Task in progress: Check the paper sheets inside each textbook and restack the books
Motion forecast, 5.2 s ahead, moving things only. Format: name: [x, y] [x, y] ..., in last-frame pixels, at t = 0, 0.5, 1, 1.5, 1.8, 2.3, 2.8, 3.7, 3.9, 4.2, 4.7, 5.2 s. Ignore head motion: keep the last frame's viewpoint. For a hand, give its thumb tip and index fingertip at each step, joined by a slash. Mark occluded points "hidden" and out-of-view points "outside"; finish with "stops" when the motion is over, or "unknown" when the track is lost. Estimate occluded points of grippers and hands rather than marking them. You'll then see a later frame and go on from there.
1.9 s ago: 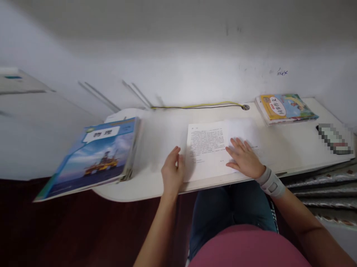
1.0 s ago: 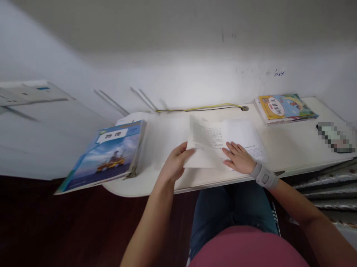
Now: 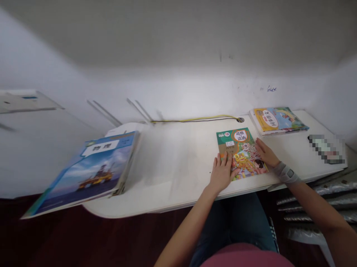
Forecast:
green textbook with colorful cartoon cover: [241, 153] [242, 154] [239, 156] [236, 154] [232, 156] [233, 157] [233, 157] [234, 158] [232, 157] stops
left hand: [239, 170]/[231, 155] [240, 168]/[233, 155] [224, 153]/[223, 163] [198, 160]/[192, 149] [194, 157]/[188, 148] [203, 165]/[202, 154] [202, 161]/[194, 149] unknown
right hand: [255, 147]/[255, 139] [257, 141]/[249, 133] [224, 149]/[218, 139] [210, 159]/[207, 153] [199, 163]/[197, 156] [208, 140]/[207, 132] [210, 138]/[213, 133] [209, 133]/[210, 131] [209, 135]/[210, 129] [214, 150]/[215, 138] [215, 152]/[215, 141] [215, 150]/[216, 138]

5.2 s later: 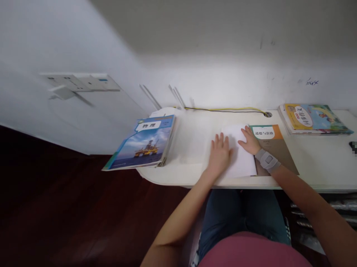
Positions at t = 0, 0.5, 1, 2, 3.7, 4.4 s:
left hand: [232, 150]/[228, 138] [243, 171]/[249, 161] [254, 181]/[249, 160] [257, 171]/[254, 158] [250, 148]/[245, 132] [242, 124]/[238, 126]
right hand: [240, 141]/[241, 129] [240, 136]/[243, 126] [237, 141]/[239, 131] [237, 142]/[238, 132] [275, 159]/[271, 149] [284, 139]/[282, 141]

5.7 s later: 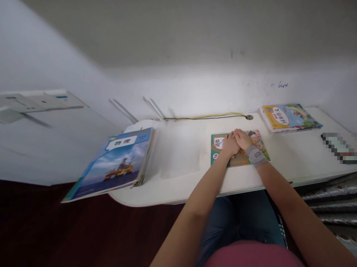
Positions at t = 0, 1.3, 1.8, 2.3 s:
left hand: [241, 141]/[239, 132] [217, 132]/[215, 132] [219, 129]/[217, 133] [222, 133]/[223, 132]
right hand: [234, 139]/[234, 133] [253, 131]/[251, 127] [253, 126]/[254, 129] [242, 135]/[241, 130]

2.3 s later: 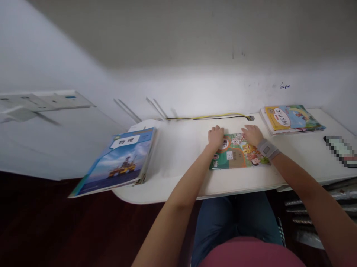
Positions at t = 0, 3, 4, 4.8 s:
green textbook with colorful cartoon cover: [239, 151] [291, 116] stops
clear plastic book cover: hidden [181, 152] [182, 153] [228, 146]
left hand: [223, 134]/[224, 133] [258, 151]/[259, 149] [185, 157]/[187, 158] [187, 156]/[189, 157]
right hand: [242, 136]/[241, 131] [252, 142]/[250, 140] [244, 157]/[241, 151] [271, 158]/[265, 151]

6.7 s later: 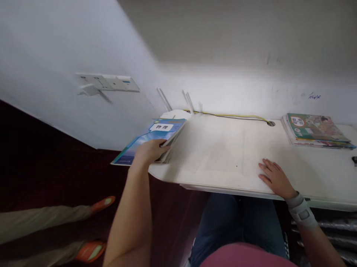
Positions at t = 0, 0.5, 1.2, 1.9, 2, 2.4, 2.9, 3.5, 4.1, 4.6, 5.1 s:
blue physics textbook: [153, 141] [152, 133] [150, 116] [240, 151] [240, 150] [225, 149] [223, 148] [222, 149] [228, 149] stops
right hand: [261, 176]/[259, 166] [261, 176]/[259, 166] [261, 176]/[259, 165] [262, 174]/[259, 165] [262, 174]/[259, 165] [262, 175]/[259, 165] [262, 174]/[259, 165] [238, 177]/[237, 163] [239, 175]/[238, 166] stops

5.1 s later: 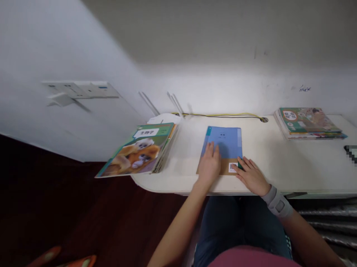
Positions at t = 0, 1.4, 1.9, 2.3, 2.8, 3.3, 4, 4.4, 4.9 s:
blue physics textbook: [221, 151] [233, 153] [233, 153] [233, 153] [233, 154] [234, 154] [235, 153] [238, 154] [240, 152]
left hand: [217, 155]/[216, 146] [269, 170]/[264, 157] [268, 169]/[262, 155] [268, 167]/[261, 154] [269, 169]/[263, 155] [271, 173]/[267, 160] [246, 157]/[240, 145] [252, 162]/[250, 148] [239, 157]/[234, 144]
right hand: [237, 176]/[232, 166] [266, 178]/[267, 167] [268, 177]/[269, 162] [271, 176]/[271, 161] [275, 166]/[273, 156] [273, 166]/[272, 155] [272, 166]/[272, 155] [269, 167]/[270, 156] [271, 166]/[271, 158]

